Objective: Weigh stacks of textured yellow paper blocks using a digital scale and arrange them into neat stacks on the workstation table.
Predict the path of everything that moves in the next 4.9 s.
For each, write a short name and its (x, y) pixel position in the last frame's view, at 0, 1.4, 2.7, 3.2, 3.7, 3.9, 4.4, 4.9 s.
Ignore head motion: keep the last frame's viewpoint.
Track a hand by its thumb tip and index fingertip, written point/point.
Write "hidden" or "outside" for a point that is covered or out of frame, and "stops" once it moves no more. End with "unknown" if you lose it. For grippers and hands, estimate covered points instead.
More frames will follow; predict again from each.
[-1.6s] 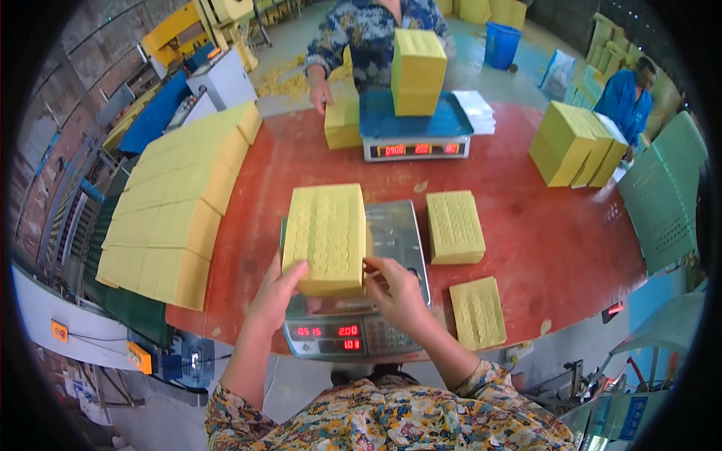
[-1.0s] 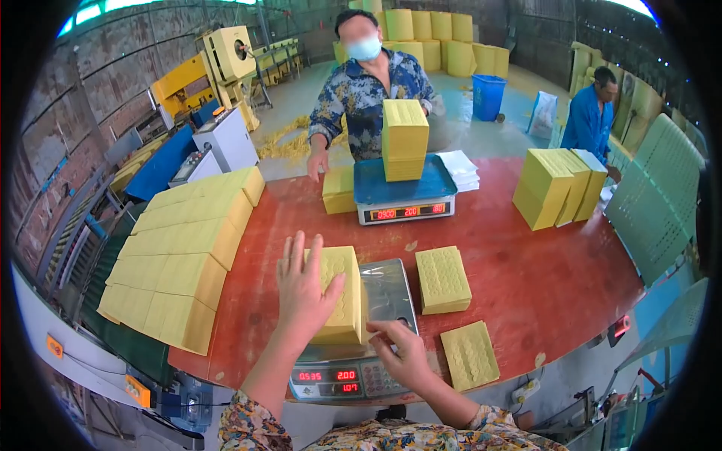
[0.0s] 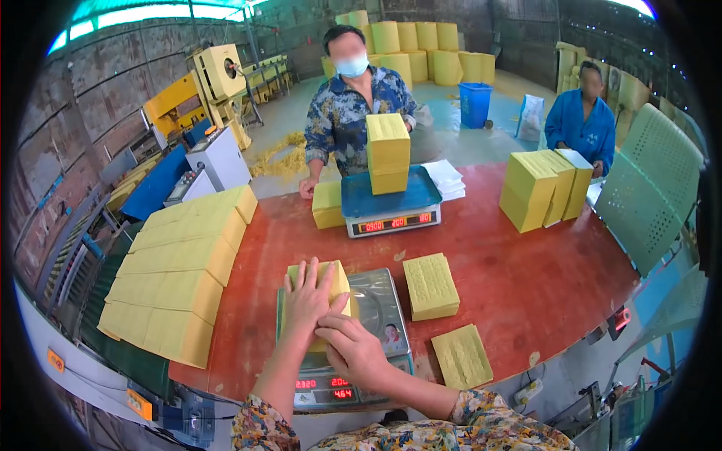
left hand: (345, 296)/(330, 264) (343, 303)/(328, 267) (343, 304)/(322, 266) (330, 304)/(317, 269) (336, 301)/(327, 266) unknown
right hand: (332, 345)/(322, 330) (285, 320)/(288, 310) (285, 322)/(289, 313) (280, 320)/(286, 310) (279, 321)/(285, 310) (277, 322)/(284, 312) (277, 321)/(285, 310) (296, 329)/(297, 314)

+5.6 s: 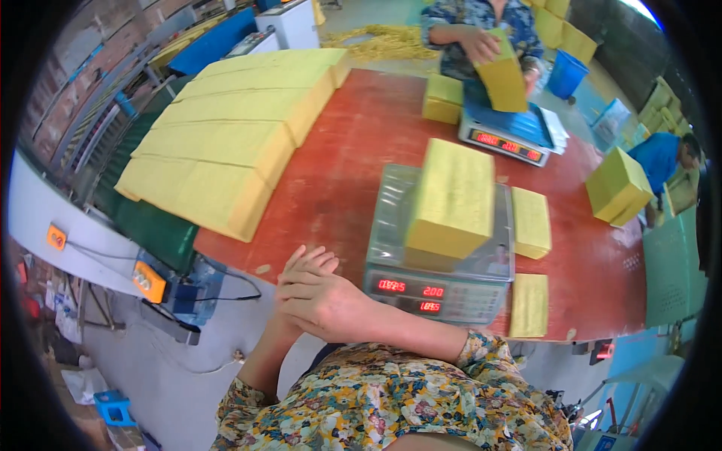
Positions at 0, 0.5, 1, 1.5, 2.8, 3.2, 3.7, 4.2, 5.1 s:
yellow embossed paper block: (451, 203) (451, 203) (451, 203) (451, 203) (451, 203) (451, 203) (451, 203) (451, 203) (450, 229)
yellow embossed paper block: (235, 203) (245, 201) (250, 255) (268, 259) (289, 241) (474, 146) (481, 160) stops
left hand: (333, 283)/(335, 263) (256, 201)/(241, 176) (261, 278)/(276, 244) (236, 279)/(247, 272) (269, 277)/(245, 248) (432, 111)/(440, 122) (452, 127)/(449, 135) (443, 130)/(440, 137) (406, 174)/(414, 162)
right hand: (296, 313)/(286, 302) (226, 276)/(225, 268) (259, 237)/(262, 228) (288, 270)/(304, 257) (345, 259)/(350, 240) (505, 165)/(488, 165) (507, 178)/(488, 181) (502, 185)/(487, 193) (513, 199)/(491, 180)

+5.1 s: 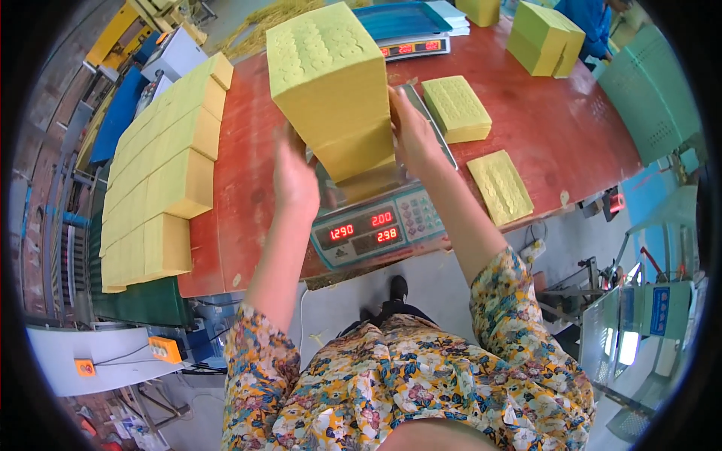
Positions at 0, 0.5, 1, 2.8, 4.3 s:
yellow embossed paper block: (354, 152) (354, 154) (354, 154) (407, 199) (606, 144)
yellow embossed paper block: (329, 73) (339, 106) (339, 106) (379, 117) (600, 107)
left hand: (277, 129)/(292, 114) (295, 324)/(315, 318) unknown
right hand: (401, 89)/(374, 86) (430, 277)/(410, 271) (408, 299)/(393, 295) (442, 195)/(437, 183) (605, 158)/(597, 155)

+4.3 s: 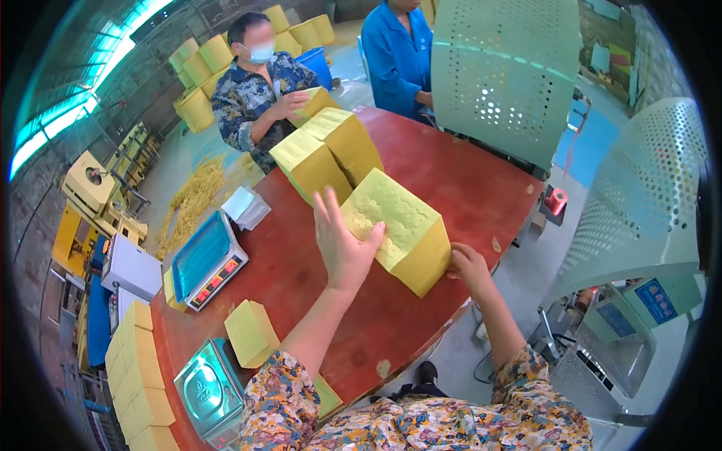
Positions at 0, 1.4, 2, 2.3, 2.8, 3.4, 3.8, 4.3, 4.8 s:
yellow embossed paper block: (421, 264) (438, 146) (423, 141) stops
yellow embossed paper block: (389, 222) (422, 114) (423, 104) stops
yellow embossed paper block: (152, 408) (152, 408) (152, 408) (152, 408) (152, 408) (152, 408) (152, 408) (165, 406) outside
left hand: (368, 220)/(329, 189) (430, 138)/(433, 102) (440, 192)/(456, 156) (358, 334)/(355, 297) outside outside (155, 419)/(146, 412) (162, 404)/(152, 396) outside
right hand: (454, 252)/(446, 251) (432, 181)/(432, 169) (431, 180)/(431, 175) (437, 218)/(432, 212) (256, 416)/(249, 418) outside outside outside outside

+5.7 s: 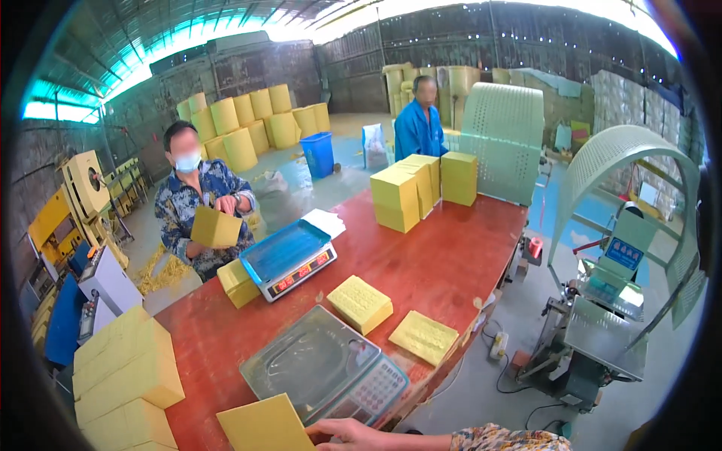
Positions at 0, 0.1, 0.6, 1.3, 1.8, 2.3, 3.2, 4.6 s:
yellow embossed paper block: (265, 428) (279, 416) (311, 392) (301, 334) (304, 349) stops
yellow embossed paper block: (156, 378) (156, 378) (156, 378) (156, 378) (156, 378) (156, 378) (163, 375) outside
left hand: (283, 405)/(277, 388) (292, 396)/(286, 380) (325, 361)/(320, 351) (283, 354)/(288, 340) (296, 397)/(314, 376) (308, 393)/(297, 377) (161, 367)/(146, 359) outside
right hand: (318, 448)/(303, 432) (330, 427)/(316, 411) (360, 388)/(345, 373) (319, 320)/(321, 306) (297, 342)/(287, 323) (301, 356)/(286, 339) (215, 446)/(206, 438) outside

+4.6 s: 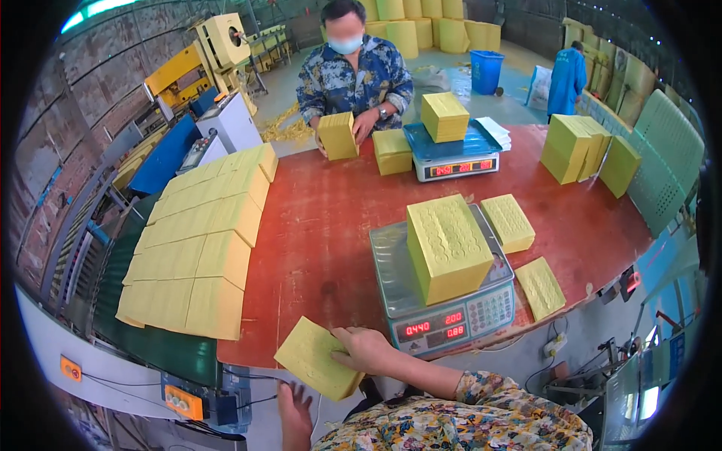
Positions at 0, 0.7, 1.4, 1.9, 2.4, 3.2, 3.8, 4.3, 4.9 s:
yellow embossed paper block: (448, 248) (448, 248) (448, 248) (448, 248) (448, 248) (446, 279) (444, 272) stops
yellow embossed paper block: (319, 359) (319, 373) (338, 336) (443, 205) (443, 207) (434, 210) (438, 230) stops
left hand: (286, 387)/(278, 378) (310, 390)/(316, 376) (279, 352)/(294, 331) (415, 183)/(416, 186) (420, 188)/(413, 194) (401, 224)/(400, 215) (355, 276)/(356, 263) (349, 374)/(357, 367) (468, 410)/(483, 389)
right hand: (334, 356)/(337, 334) (341, 370)/(346, 352) (383, 327)/(376, 310) (471, 204)/(457, 202) (469, 210)/(455, 209) (476, 208)/(459, 201) (502, 256)/(484, 244) (485, 369)/(473, 360) (445, 396)/(442, 385)

